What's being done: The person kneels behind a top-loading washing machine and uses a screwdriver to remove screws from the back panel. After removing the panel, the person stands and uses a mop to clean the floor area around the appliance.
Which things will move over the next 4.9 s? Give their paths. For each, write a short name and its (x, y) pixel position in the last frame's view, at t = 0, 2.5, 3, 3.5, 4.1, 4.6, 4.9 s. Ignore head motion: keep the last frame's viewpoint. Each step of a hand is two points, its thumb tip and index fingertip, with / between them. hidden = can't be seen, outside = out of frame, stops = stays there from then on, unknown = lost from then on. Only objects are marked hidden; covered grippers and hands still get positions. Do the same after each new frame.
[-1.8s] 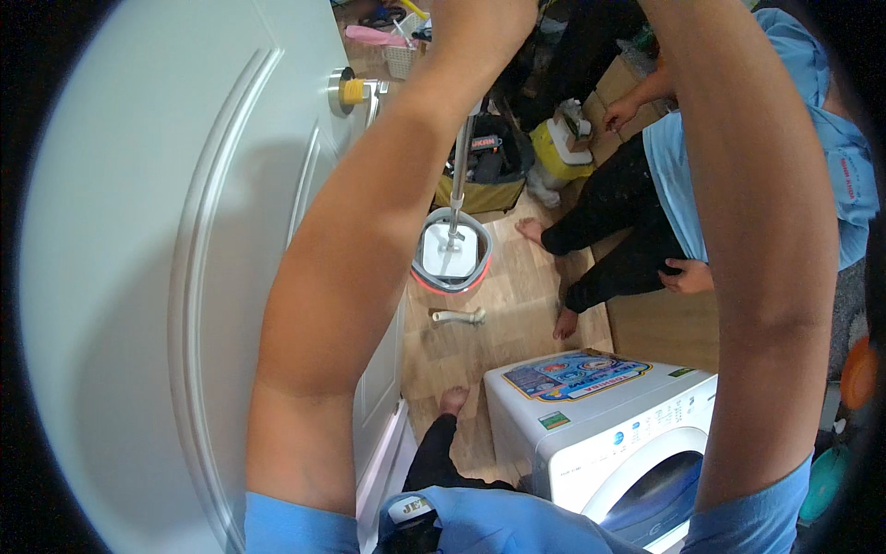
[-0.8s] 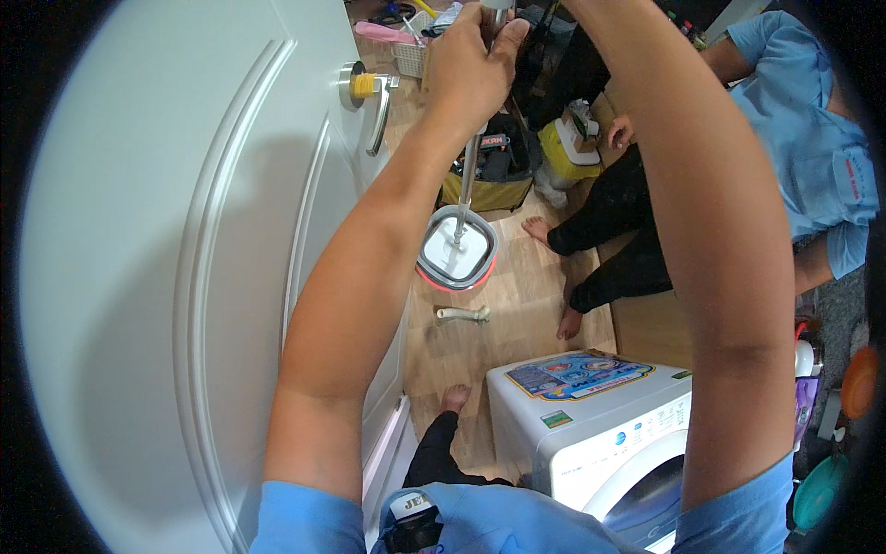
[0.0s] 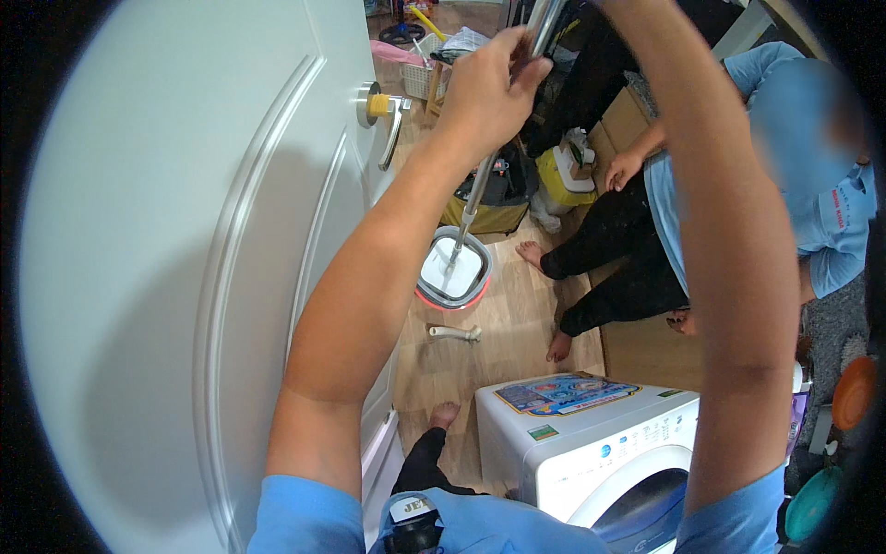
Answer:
spin mop with metal handle and white square head: (479, 183) (483, 176) (470, 204) (463, 186) (461, 216) (491, 170) (528, 171)
left hand: (560, 70)/(530, 49) (566, 37)/(527, 39) (538, 70)/(501, 68) (541, 63)/(503, 60) (495, 142)/(477, 139) (510, 38)/(486, 29) (547, 34)/(523, 50)

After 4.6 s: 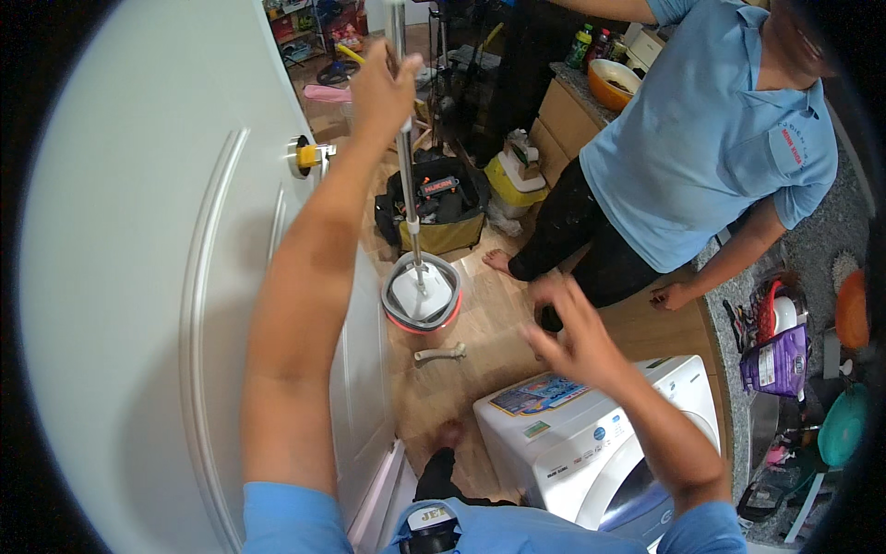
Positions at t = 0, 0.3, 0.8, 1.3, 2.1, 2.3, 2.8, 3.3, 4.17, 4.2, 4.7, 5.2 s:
spin mop with metal handle and white square head: (408, 194) (473, 179) (510, 182) (432, 244) stops
left hand: (419, 63)/(396, 59) (455, 50)/(438, 70) (438, 46)/(418, 75) (437, 370)/(428, 363) (427, 399)/(423, 396) (423, 432)/(418, 430) (419, 411)/(415, 408) (419, 423)/(414, 421) (426, 424)/(421, 420) stops
right hand: (523, 330)/(536, 290) (594, 405)/(606, 389) (581, 412)/(589, 407) (581, 404)/(586, 404) (586, 395)/(589, 397) stops

